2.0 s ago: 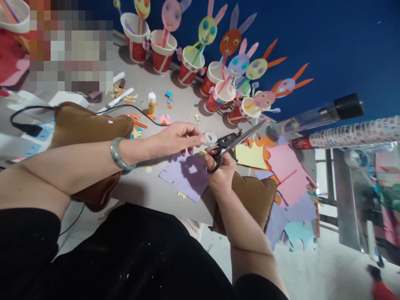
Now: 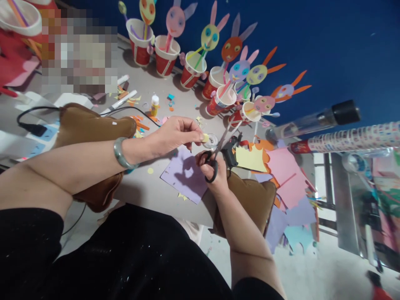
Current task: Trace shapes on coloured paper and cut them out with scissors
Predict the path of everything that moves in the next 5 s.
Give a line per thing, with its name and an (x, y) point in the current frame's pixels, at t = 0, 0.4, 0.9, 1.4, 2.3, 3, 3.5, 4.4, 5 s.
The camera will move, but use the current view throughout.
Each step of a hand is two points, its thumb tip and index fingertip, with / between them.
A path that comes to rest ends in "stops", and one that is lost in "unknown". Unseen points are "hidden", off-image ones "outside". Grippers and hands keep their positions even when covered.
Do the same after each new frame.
black-handled scissors: (217, 151) (206, 150) (205, 149) stops
small yellow paper circle: (206, 137) (206, 136) (205, 135) (205, 135) (204, 134) (204, 133) (203, 132) stops

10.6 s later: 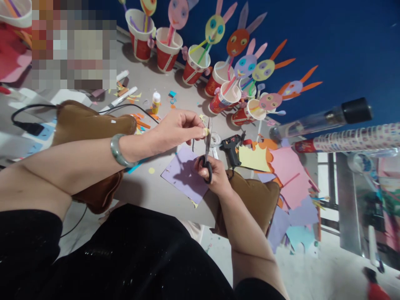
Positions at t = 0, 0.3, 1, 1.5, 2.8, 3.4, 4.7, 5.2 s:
left hand: (203, 133)/(201, 135) (203, 132)/(201, 134) (211, 120)/(203, 133) (204, 134)/(201, 136) (204, 133)/(201, 134) (203, 133)/(201, 134) (203, 132)/(201, 132) (206, 126)/(202, 132)

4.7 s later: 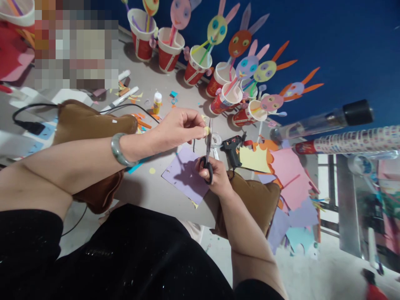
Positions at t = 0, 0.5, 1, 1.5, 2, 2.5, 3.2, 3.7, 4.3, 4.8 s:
left hand: (204, 133)/(202, 133) (207, 127)/(204, 133) (207, 134)/(203, 135) (205, 135)/(202, 136) (204, 133)/(201, 134) (206, 124)/(202, 133) (205, 134)/(202, 136) (205, 134)/(202, 135) (204, 132)/(202, 133) (203, 130)/(202, 132)

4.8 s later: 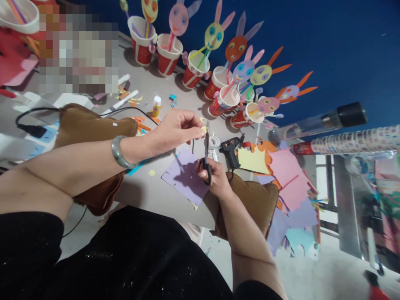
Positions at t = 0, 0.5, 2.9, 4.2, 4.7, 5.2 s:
left hand: (201, 133)/(200, 134) (201, 132)/(199, 133) (154, 153)/(161, 154) (149, 156)/(154, 159) (152, 153)/(157, 158) (151, 159)/(156, 167)
right hand: (196, 170)/(204, 174) (196, 171)/(204, 174) (190, 158)/(206, 165) (190, 158)/(206, 165) stops

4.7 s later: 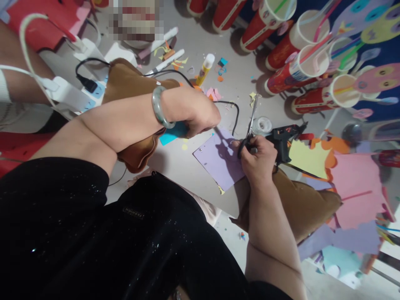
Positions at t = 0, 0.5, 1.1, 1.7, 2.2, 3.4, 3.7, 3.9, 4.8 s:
black-handled scissors: (249, 131) (250, 131) (252, 132) (256, 133) (268, 134) (281, 132) (282, 132) (289, 132) (266, 133)
small yellow paper circle: (184, 148) (184, 148) hidden hidden hidden (253, 143) (254, 142) (260, 139) (280, 113)
left hand: (189, 127)/(192, 133) (187, 133)/(190, 143) (201, 139)/(195, 148) (208, 148)/(211, 151) (248, 145)/(249, 139) (245, 146)/(256, 135) (257, 138)/(257, 136) (257, 136)/(253, 142) (267, 115)/(264, 119)
right hand: (232, 138)/(249, 150) (234, 138)/(250, 150) (236, 141)/(250, 151) (236, 140)/(248, 151) (240, 144)/(245, 150) (246, 141)/(250, 149) (249, 141)/(252, 148) (256, 139)/(255, 145) (249, 154)/(241, 154)

